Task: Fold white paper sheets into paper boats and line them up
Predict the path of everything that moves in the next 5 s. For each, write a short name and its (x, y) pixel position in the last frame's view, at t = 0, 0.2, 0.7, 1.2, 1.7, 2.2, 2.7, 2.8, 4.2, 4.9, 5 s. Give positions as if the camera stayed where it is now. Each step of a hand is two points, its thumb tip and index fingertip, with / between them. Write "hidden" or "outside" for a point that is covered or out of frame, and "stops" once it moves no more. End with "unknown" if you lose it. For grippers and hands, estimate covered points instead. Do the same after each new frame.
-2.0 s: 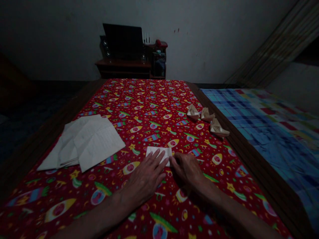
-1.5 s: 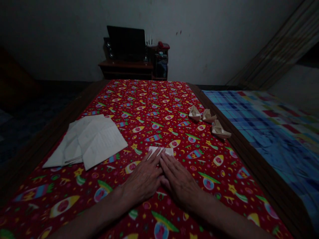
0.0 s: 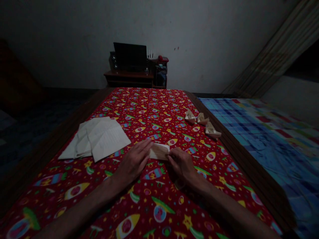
folded white paper sheet: (159, 151) (160, 145) (153, 160) (153, 159) (153, 158) (153, 158) (153, 158) (152, 157) (160, 155) stops
left hand: (148, 155)/(155, 144) (150, 152)/(156, 137) (148, 175)/(152, 174) (149, 169)/(145, 176) (150, 171)/(156, 167) (154, 177)/(156, 167) (149, 183)/(153, 170) (146, 184)/(153, 173) (147, 161)/(157, 154) (151, 161)/(157, 154) (151, 159)/(157, 152)
right hand: (169, 155)/(169, 157) (170, 152)/(168, 152) (163, 173)/(161, 173) (161, 166)/(162, 169) (159, 165)/(163, 168) (168, 170)/(162, 165) (172, 184)/(159, 172) (170, 184)/(159, 172) (169, 172)/(165, 164) (166, 171)/(162, 171) (165, 171)/(161, 171)

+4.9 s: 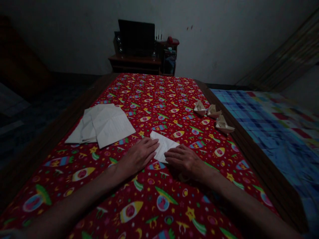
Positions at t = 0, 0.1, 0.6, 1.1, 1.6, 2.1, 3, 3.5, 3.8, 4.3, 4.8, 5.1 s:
left hand: (155, 152)/(162, 145) (156, 150)/(162, 143) (160, 143)/(158, 143) (159, 143)/(157, 141) (158, 142)/(155, 143) (160, 143)/(156, 142) (159, 142)/(157, 141) (157, 138)/(154, 121) (152, 133)/(149, 119) (153, 169)/(160, 155) (152, 150)/(156, 140) (157, 165)/(161, 153)
right hand: (171, 163)/(166, 163) (170, 163)/(166, 163) (171, 164)/(165, 163) (172, 163)/(165, 162) (173, 163)/(166, 161) (170, 171)/(163, 158) (166, 165)/(159, 151) (165, 162)/(158, 154) (165, 161)/(158, 154) (166, 161)/(157, 153) (165, 161)/(158, 154) (167, 169)/(160, 155)

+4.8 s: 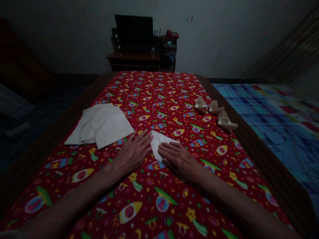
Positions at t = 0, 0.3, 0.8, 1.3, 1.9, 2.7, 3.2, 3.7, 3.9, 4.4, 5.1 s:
left hand: (151, 149)/(155, 140) (156, 165)/(160, 152) (155, 158)/(160, 150) (155, 159)/(160, 151) (154, 162)/(161, 152) (155, 164)/(163, 157) (153, 166)/(162, 157) (159, 158)/(167, 149) (161, 151)/(164, 149) (161, 146)/(162, 133) (161, 146)/(161, 134)
right hand: (165, 161)/(157, 153) (166, 169)/(159, 155) (170, 168)/(163, 160) (171, 160)/(166, 158) (164, 145)/(166, 148) (165, 146)/(165, 146) (174, 170)/(167, 152) (171, 159)/(167, 152) (170, 149)/(173, 149) (173, 147)/(177, 146) (172, 147)/(175, 144)

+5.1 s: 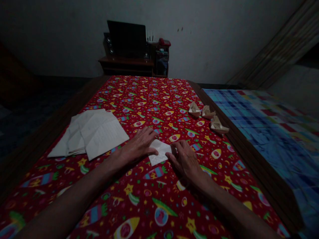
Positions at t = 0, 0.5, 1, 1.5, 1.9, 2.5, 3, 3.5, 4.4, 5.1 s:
folded white paper sheet: (159, 151) (159, 151) (159, 152) (158, 150) (159, 150) (159, 151) (160, 151) (160, 145) stops
left hand: (158, 153)/(157, 140) (159, 153)/(159, 141) (157, 149)/(156, 149) (146, 153)/(155, 150) (153, 168)/(159, 153) (153, 149)/(158, 137) (153, 150)/(149, 148) (152, 146)/(150, 146) (147, 143)/(144, 147) (158, 157)/(165, 146)
right hand: (169, 153)/(172, 150) (169, 153)/(169, 151) (169, 155)/(166, 155) (171, 165)/(163, 156) (168, 164)/(166, 159) (170, 155)/(172, 153) (169, 156)/(172, 152) (172, 146)/(172, 148) (173, 144)/(176, 148) (172, 143)/(176, 148)

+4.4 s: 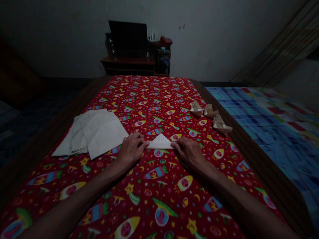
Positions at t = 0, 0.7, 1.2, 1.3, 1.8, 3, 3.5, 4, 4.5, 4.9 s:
folded white paper sheet: (161, 143) (161, 142) (161, 143) (161, 142) (160, 143) (155, 140) (160, 148) (162, 150) stops
left hand: (147, 142)/(145, 146) (159, 156)/(166, 146) (164, 162)/(167, 148) (164, 162)/(166, 149) (146, 157)/(151, 146) (154, 144)/(159, 143) (149, 145)/(158, 140) (158, 154)/(160, 155) (160, 160)/(162, 161) (155, 151)/(154, 153)
right hand: (174, 144)/(177, 148) (173, 143)/(177, 148) (173, 147)/(169, 142) (169, 155)/(161, 146) (170, 157)/(166, 153) (161, 145)/(160, 144) (169, 144)/(163, 137) (169, 150)/(164, 144) (170, 154)/(168, 152) (171, 153)/(169, 154)

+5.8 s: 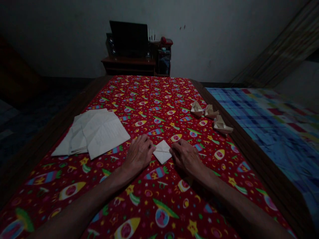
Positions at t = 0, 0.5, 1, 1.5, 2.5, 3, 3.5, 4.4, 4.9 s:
left hand: (154, 147)/(151, 149) (164, 160)/(169, 151) (167, 170)/(171, 155) (164, 165)/(166, 149) (160, 146)/(155, 149) (166, 155)/(166, 149) (155, 155)/(162, 151) (160, 160)/(165, 152) (162, 156)/(162, 154)
right hand: (172, 150)/(174, 153) (173, 150)/(173, 152) (174, 151)/(172, 151) (172, 159)/(163, 151) (177, 158)/(169, 151) (163, 144)/(165, 154) (165, 144)/(170, 153) (176, 163)/(171, 157) (167, 161)/(165, 154)

